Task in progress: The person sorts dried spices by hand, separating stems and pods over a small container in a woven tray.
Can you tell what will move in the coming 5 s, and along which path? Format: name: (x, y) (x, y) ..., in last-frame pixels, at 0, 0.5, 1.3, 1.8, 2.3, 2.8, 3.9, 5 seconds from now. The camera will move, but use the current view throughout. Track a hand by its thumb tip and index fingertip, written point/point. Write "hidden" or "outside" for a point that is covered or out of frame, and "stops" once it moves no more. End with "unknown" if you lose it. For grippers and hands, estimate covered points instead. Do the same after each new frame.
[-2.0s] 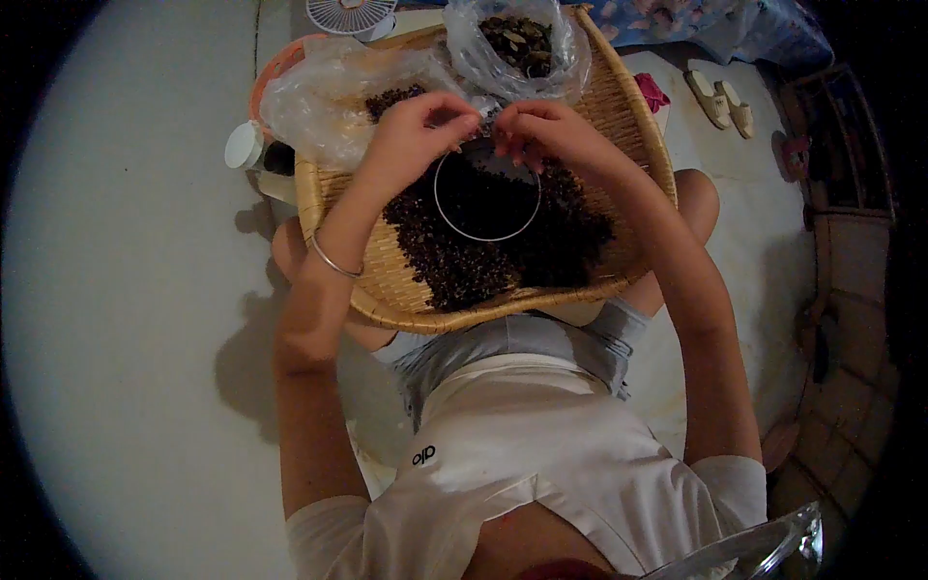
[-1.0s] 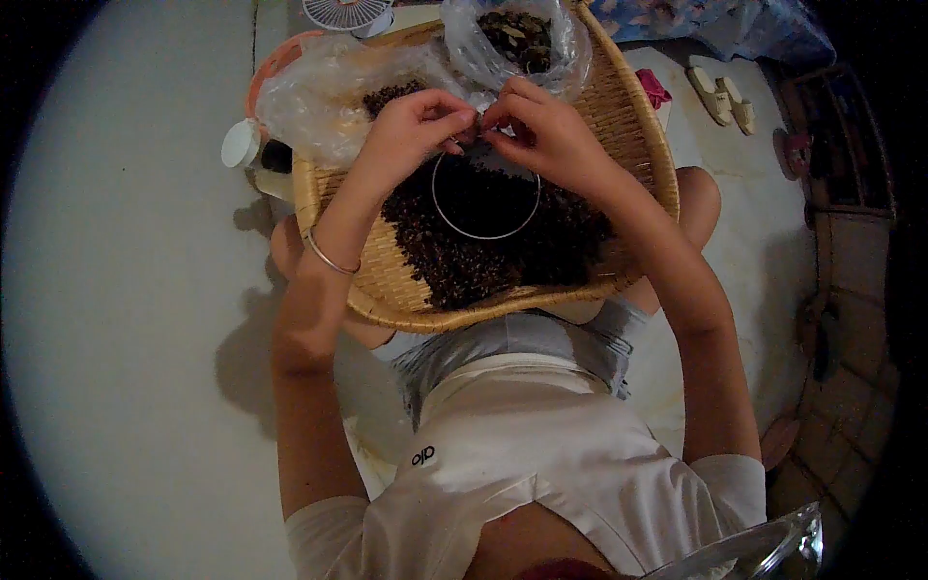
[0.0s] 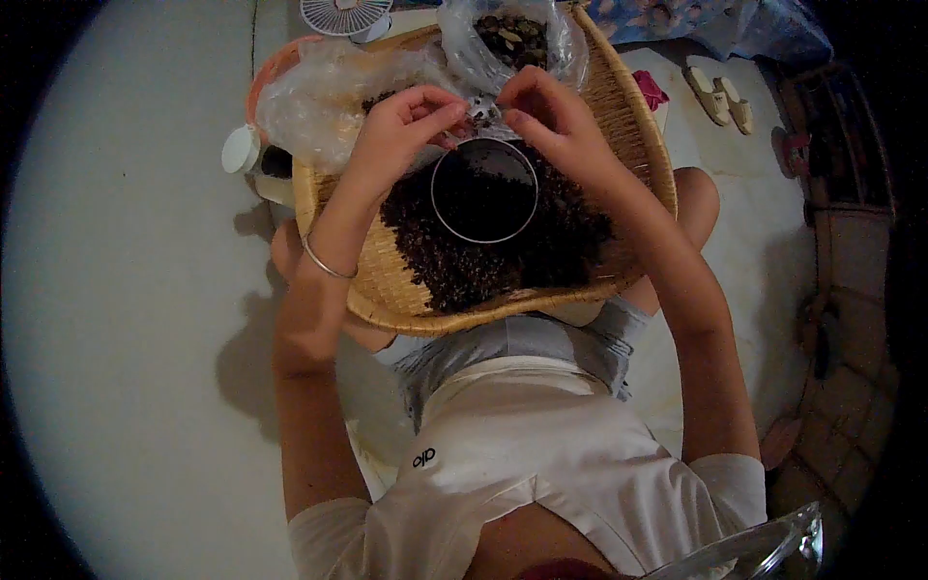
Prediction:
small dried spice sprig: (480, 112) (480, 109) (478, 112) (479, 113) (478, 114) (476, 114) (485, 115) (451, 99)
right hand: (504, 121)/(505, 103) (494, 130)/(494, 116) (497, 124)/(492, 122) (495, 127)/(493, 129) (497, 124)/(490, 125) (492, 138)/(483, 132) (515, 107)/(483, 98) (533, 101)/(491, 90)

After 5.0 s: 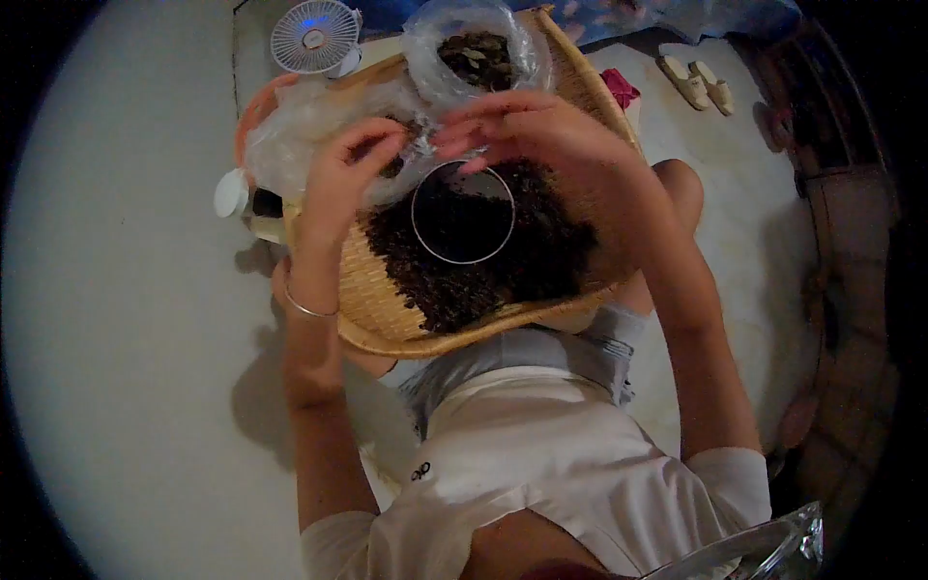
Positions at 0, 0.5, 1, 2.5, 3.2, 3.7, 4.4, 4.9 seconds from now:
left hand: (399, 143)/(401, 138) (335, 140)/(332, 131) (361, 147)/(371, 113) (439, 207)/(457, 186) (451, 183)/(439, 197) (460, 191)/(442, 198) (460, 192)/(445, 196) (462, 177)/(460, 174)
right hand: (488, 126)/(448, 120) (547, 176)/(533, 165) (538, 184)/(532, 175) (539, 142)/(548, 157) (536, 162)/(526, 158) (543, 178)/(536, 169) (560, 180)/(547, 166) (554, 129)/(547, 122)

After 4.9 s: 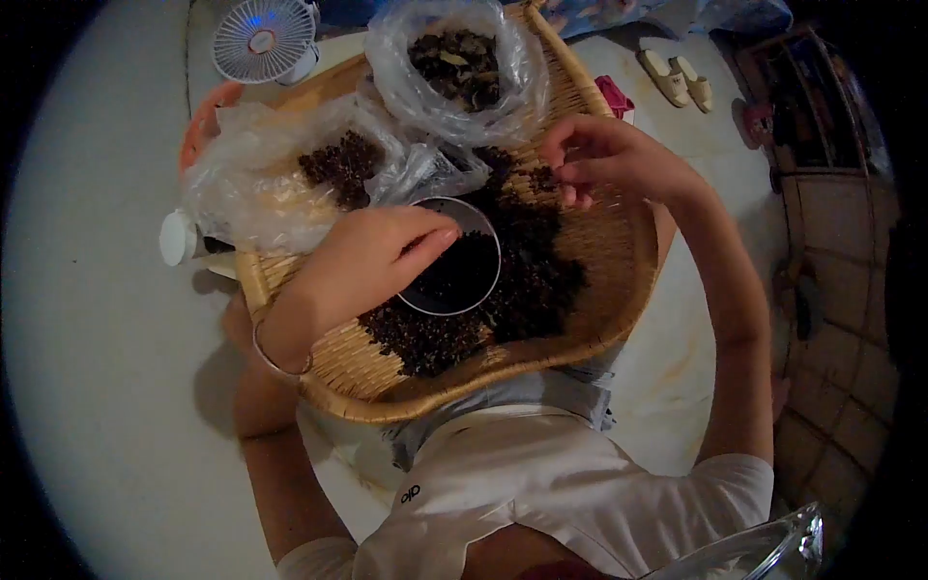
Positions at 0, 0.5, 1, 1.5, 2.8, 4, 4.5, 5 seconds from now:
dense dried spice cluster: (542, 178) (433, 225) (410, 219) (409, 208) (413, 204) (415, 206) (418, 198) (422, 200)
left hand: (448, 241)/(443, 229) (418, 239)/(445, 186) (410, 236)/(433, 185) (416, 235)/(426, 178) (396, 222)/(406, 160) (400, 226)/(418, 169) (409, 225)/(398, 161) (403, 221)/(401, 213)
right hand: (563, 177)/(552, 165) (464, 227)/(435, 194) (468, 182)/(438, 163) (441, 229)/(446, 208) (449, 230)/(444, 224) (444, 216)/(448, 207) (449, 206)/(452, 205) (448, 209)/(451, 208)

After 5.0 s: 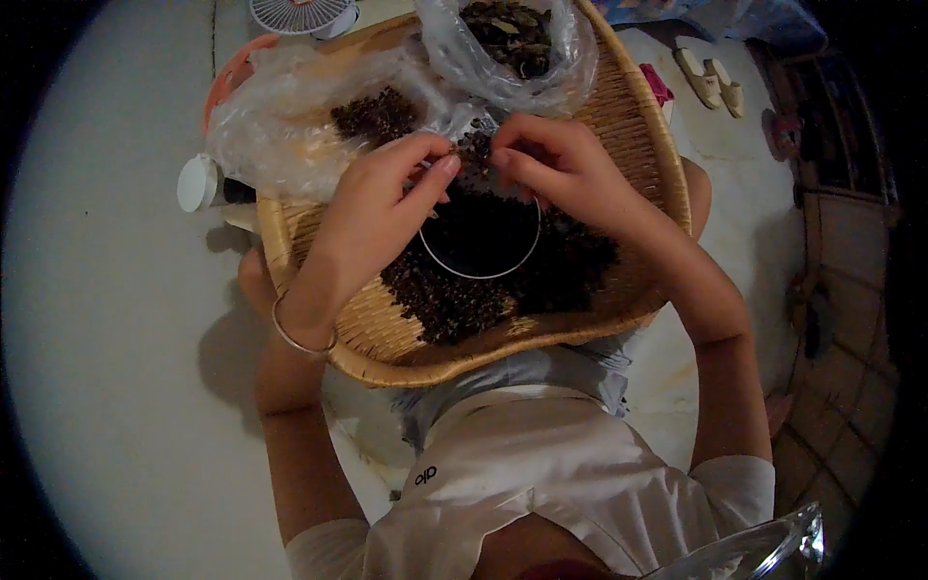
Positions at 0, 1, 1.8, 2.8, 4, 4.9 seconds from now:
left hand: (454, 168)/(449, 162) (444, 155)/(446, 157) (440, 153)/(443, 155) (443, 155)/(448, 157) (445, 159)/(447, 158) (450, 166)/(454, 163)

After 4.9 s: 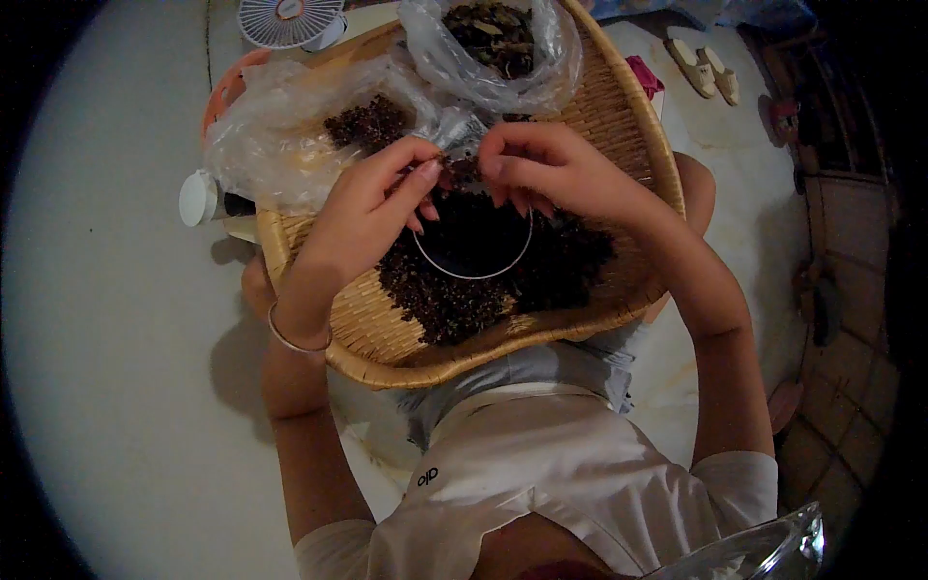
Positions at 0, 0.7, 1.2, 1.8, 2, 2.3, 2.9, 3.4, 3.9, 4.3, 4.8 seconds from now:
dense dried spice cluster: (460, 170) (458, 180) (458, 182) (456, 182) (456, 184) (456, 187) (453, 184) (455, 182) (457, 191) (462, 200) (463, 205)
left hand: (433, 170)/(439, 168) (434, 175)/(442, 175) (435, 179)/(443, 176) (435, 180)/(443, 182) (436, 181)/(441, 187) (437, 185)/(440, 194) (432, 180)/(438, 189) (437, 181)/(442, 186) (436, 186)/(445, 195) (442, 192)/(447, 200) (444, 196)/(452, 202)
right hand: (493, 169)/(493, 177) (492, 174)/(492, 189) (491, 178)/(487, 183) (488, 176)/(480, 167) (488, 181)/(480, 173) (489, 179)/(482, 177) (489, 187)/(484, 177) (480, 187)/(475, 177) (483, 177)/(482, 179) (488, 188)/(484, 193) (488, 190)/(484, 196)

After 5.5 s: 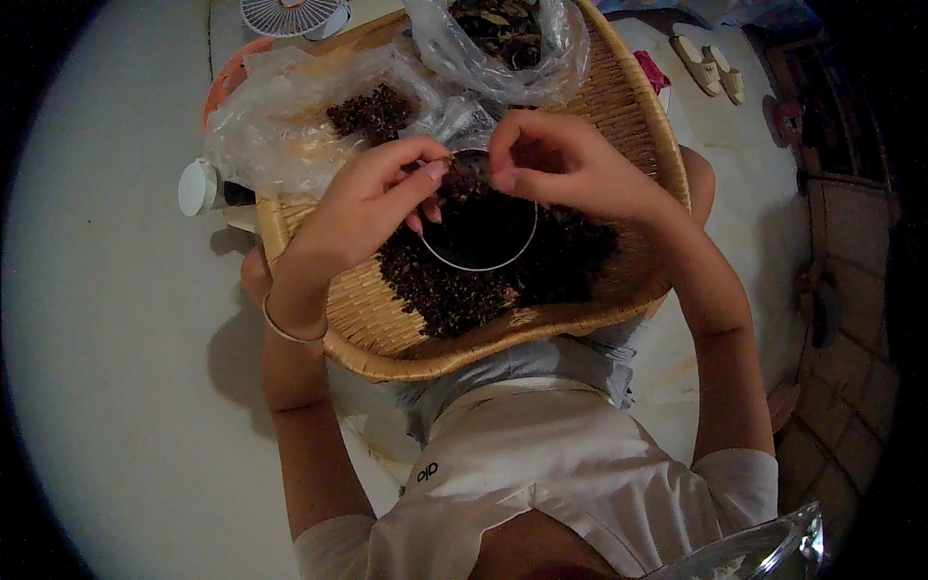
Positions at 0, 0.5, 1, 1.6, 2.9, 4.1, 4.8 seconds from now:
dense dried spice cluster: (464, 178) (462, 168) (466, 165) (466, 168) (458, 159) stops
left hand: (439, 174)/(455, 175) (440, 164)/(447, 159) (441, 164)/(449, 159) (443, 161)/(447, 158) (433, 155)/(436, 154) (440, 162)/(437, 168) (439, 163)/(438, 166)
right hand: (503, 181)/(500, 174) (500, 181)/(490, 174) (498, 168)/(492, 178) (497, 158)/(494, 175) (492, 175)/(487, 178) (492, 166)/(488, 151) (491, 163)/(487, 147)

